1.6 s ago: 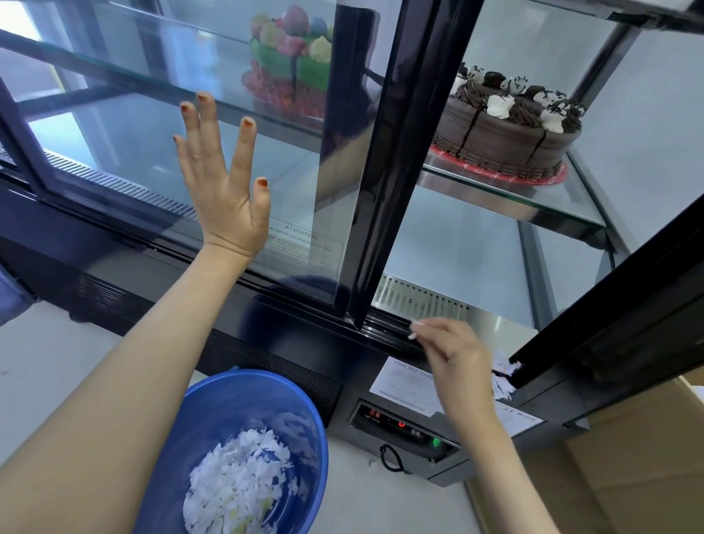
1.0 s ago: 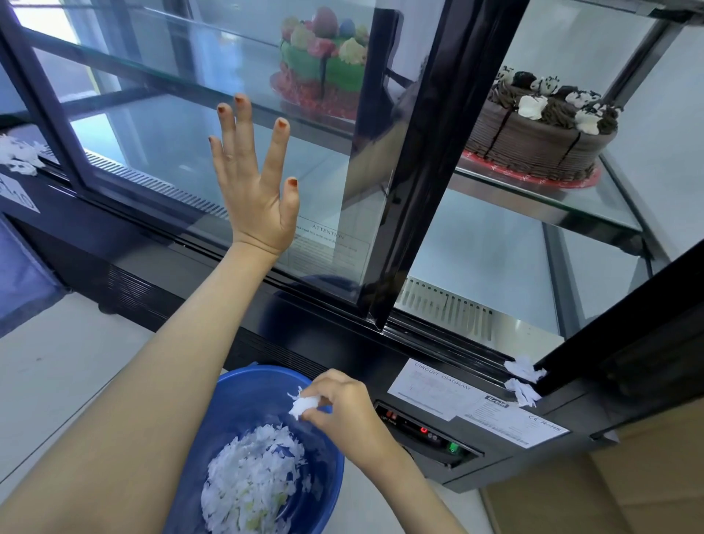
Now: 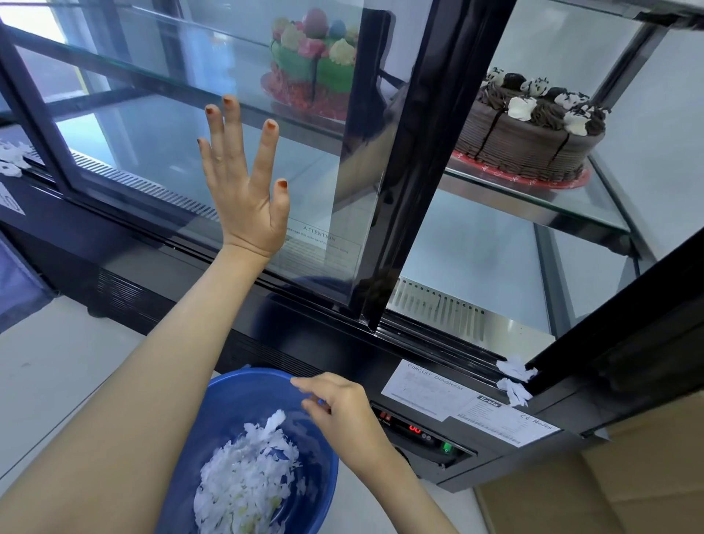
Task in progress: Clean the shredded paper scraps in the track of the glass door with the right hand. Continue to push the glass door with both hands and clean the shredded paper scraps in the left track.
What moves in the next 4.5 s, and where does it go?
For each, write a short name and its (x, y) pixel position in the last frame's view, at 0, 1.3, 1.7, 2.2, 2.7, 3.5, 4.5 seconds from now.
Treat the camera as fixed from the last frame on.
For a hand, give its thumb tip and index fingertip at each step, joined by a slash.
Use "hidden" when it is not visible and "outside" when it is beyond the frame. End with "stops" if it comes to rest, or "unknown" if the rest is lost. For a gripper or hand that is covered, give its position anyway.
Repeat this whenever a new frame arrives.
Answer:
clump of white paper scraps: (514, 392) hidden (397, 394) (306, 419) hidden hidden hidden
clump of white paper scraps: (516, 370) (516, 370) (516, 370) (516, 370) (516, 370) (495, 361) hidden
right hand: (307, 395)/(291, 371) (532, 416)/(504, 378) (377, 388)/(361, 383) (311, 394)/(295, 392) (417, 365)/(409, 339) (511, 405)/(492, 384) (347, 345)/(333, 338)

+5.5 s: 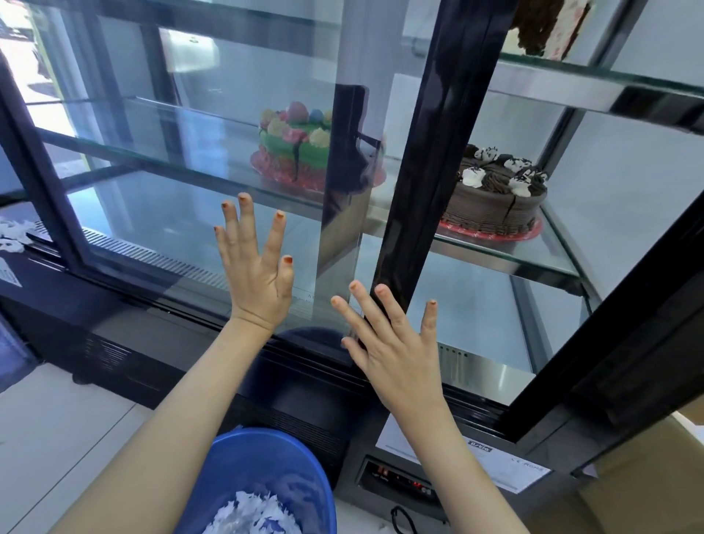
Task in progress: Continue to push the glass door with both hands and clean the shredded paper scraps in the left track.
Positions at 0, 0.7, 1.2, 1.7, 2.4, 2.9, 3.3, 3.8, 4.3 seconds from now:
black-framed sliding glass door: (248, 165) (300, 167) (320, 174) (348, 175) (371, 180) (382, 185) (390, 186) (391, 186) (397, 157)
left hand: (290, 248)/(280, 203) (268, 216)/(240, 164) (288, 222)/(259, 170) (317, 231)/(293, 178) (343, 238)/(320, 186) (363, 246)/(339, 194) (375, 250)/(352, 198) (375, 251)/(351, 199) (367, 254)/(350, 204)
right hand: (348, 333)/(341, 293) (347, 320)/(337, 288) (364, 328)/(359, 294) (392, 337)/(389, 303) (414, 345)/(414, 312) (430, 351)/(434, 319) (440, 356)/(446, 324) (442, 356)/(449, 323) (440, 352)/(444, 318)

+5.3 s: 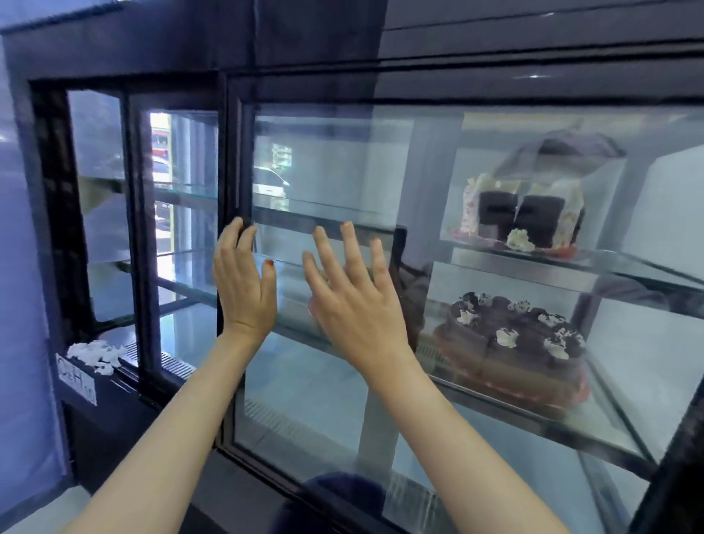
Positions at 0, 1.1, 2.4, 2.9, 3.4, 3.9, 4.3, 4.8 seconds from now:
black-framed sliding glass door: (181, 248) (181, 248) (194, 243) (206, 229) (209, 230) (206, 225) (194, 220) (195, 230)
left hand: (263, 252)/(249, 226) (234, 259)/(224, 224) (153, 221)/(139, 199) (150, 219)/(138, 201) (149, 222)/(137, 201) (138, 217)/(131, 200) (147, 240)/(134, 217) (143, 265)/(131, 239)
right hand: (324, 286)/(316, 251) (301, 270)/(311, 233) (183, 230)/(178, 187) (194, 244)/(194, 209) (185, 255)/(182, 215) (185, 251)/(176, 213) (177, 251)/(175, 218) (165, 272)/(161, 241)

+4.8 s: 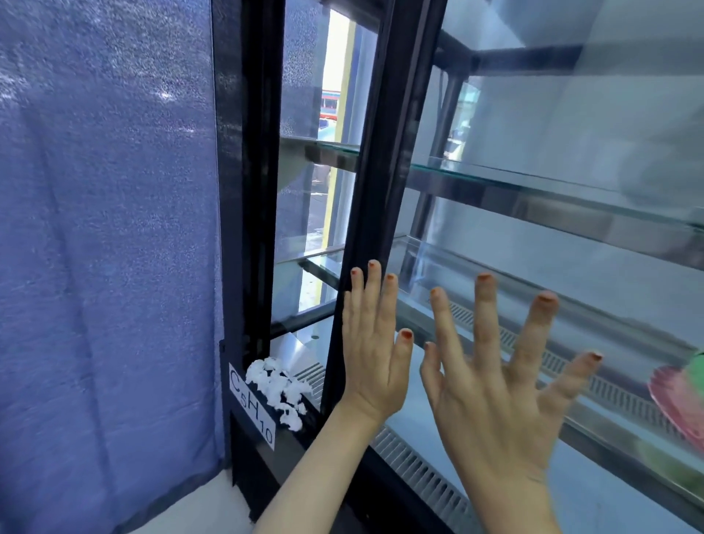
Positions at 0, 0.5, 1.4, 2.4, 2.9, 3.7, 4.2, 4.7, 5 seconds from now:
black-framed sliding glass door: (523, 264) (466, 266) (436, 256) (409, 256) (419, 254) (415, 241) (395, 267) (391, 331) (397, 338)
left hand: (403, 318)/(382, 264) (383, 306)/(364, 254) (358, 291)/(342, 244) (354, 289)/(342, 242) (349, 296)/(339, 249) (354, 337)/(348, 288) (352, 333)/(347, 287) (347, 349)/(341, 305) (345, 347)/(337, 307)
right hand: (439, 336)/(455, 284) (421, 319)/(432, 269) (390, 305)/(403, 256) (377, 315)/(396, 277) (367, 310)/(380, 272) (376, 326)/(381, 281) (373, 318)/(381, 277) (371, 346)/(366, 305) (364, 346)/(362, 306)

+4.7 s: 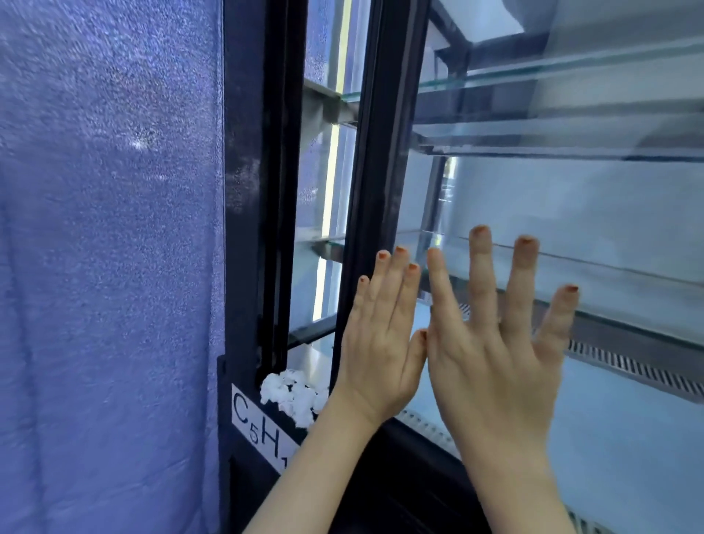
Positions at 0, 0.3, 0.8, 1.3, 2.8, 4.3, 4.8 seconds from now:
black-framed sliding glass door: (528, 242) (540, 251) (523, 271) (508, 296) (513, 290) (489, 284) (497, 286)
left hand: (424, 313)/(409, 254) (419, 313)/(406, 255) (418, 314)/(399, 259) (406, 308)/(391, 254) (402, 310)/(389, 255) (390, 316)/(374, 263) (389, 316)/(375, 263)
right hand: (466, 298)/(455, 239) (455, 300)/(450, 239) (447, 295)/(448, 241) (438, 293)/(436, 241) (430, 295)/(433, 243) (418, 295)/(419, 242) (416, 292)/(418, 241)

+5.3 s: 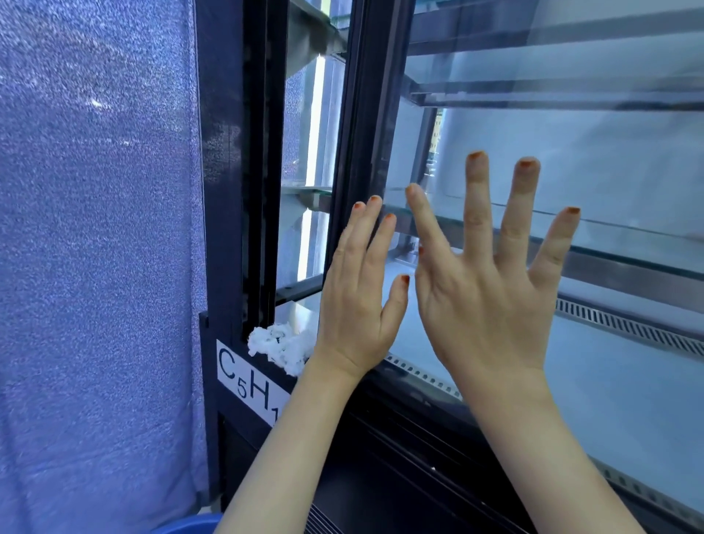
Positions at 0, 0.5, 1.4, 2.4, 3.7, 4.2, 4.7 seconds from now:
black-framed sliding glass door: (523, 215) (552, 234) (582, 235) (610, 238) hidden (549, 128) (542, 143)
left hand: (398, 260)/(388, 209) (369, 299)/(361, 254) (393, 316)/(385, 262) (429, 289)/(386, 234) unknown
right hand: (439, 233)/(432, 171) (457, 251)/(468, 184) (424, 261)/(412, 211) (452, 232)/(457, 164) unknown

